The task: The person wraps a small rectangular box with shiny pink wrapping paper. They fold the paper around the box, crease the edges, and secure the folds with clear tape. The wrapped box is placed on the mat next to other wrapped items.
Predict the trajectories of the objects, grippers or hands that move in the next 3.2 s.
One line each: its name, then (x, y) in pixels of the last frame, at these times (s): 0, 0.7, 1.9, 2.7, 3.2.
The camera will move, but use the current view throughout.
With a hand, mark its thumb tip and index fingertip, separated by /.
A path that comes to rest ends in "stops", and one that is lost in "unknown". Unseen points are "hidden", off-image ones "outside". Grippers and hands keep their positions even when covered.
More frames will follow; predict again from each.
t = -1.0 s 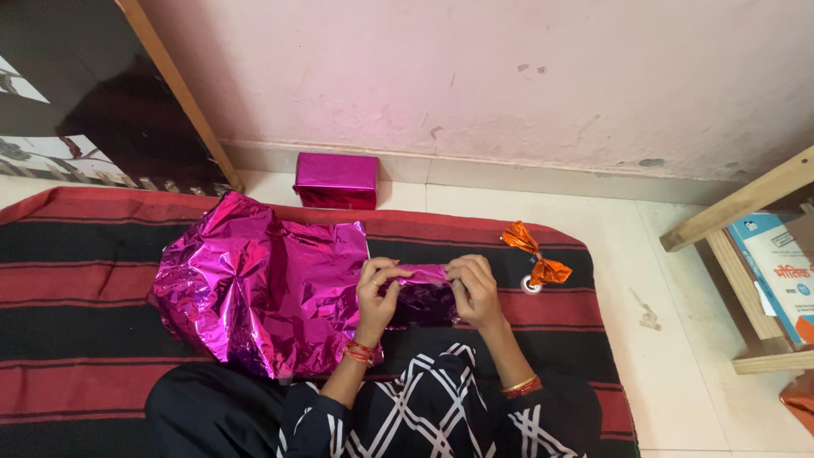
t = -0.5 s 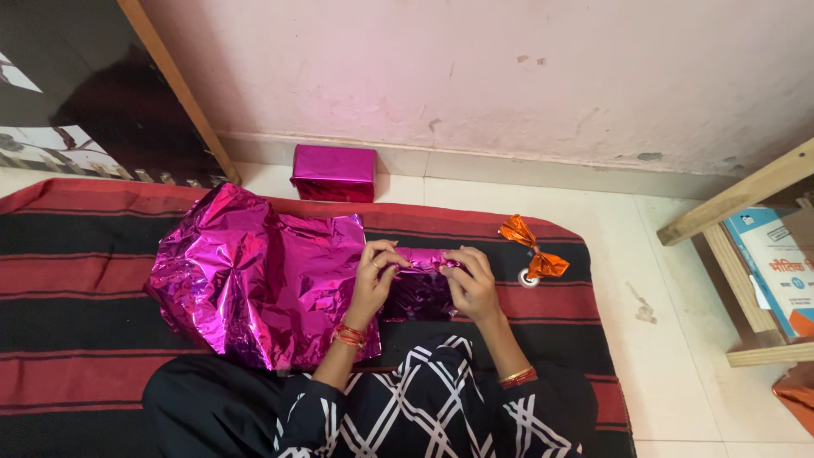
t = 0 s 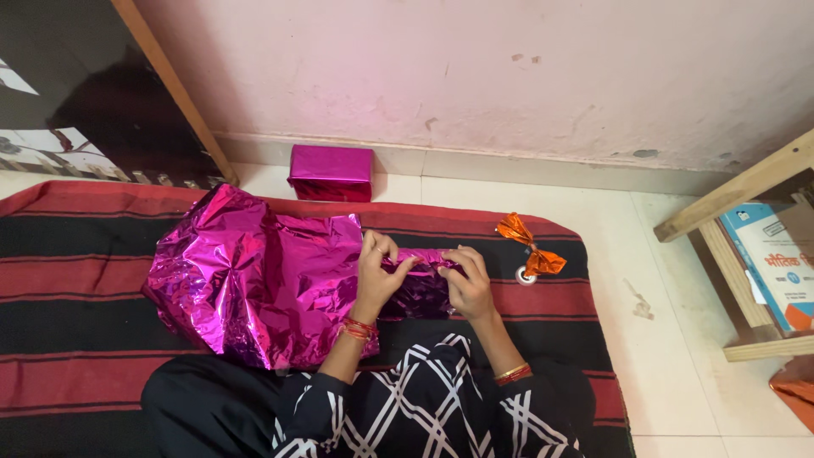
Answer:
left hand: (416, 258)/(394, 256) (417, 270)/(410, 250) (412, 285)/(403, 264) (409, 280)/(401, 261) (409, 273)/(401, 256)
right hand: (445, 273)/(442, 270) (432, 268)/(445, 261) (432, 282)/(441, 251) (429, 287)/(444, 245) (439, 280)/(440, 279)

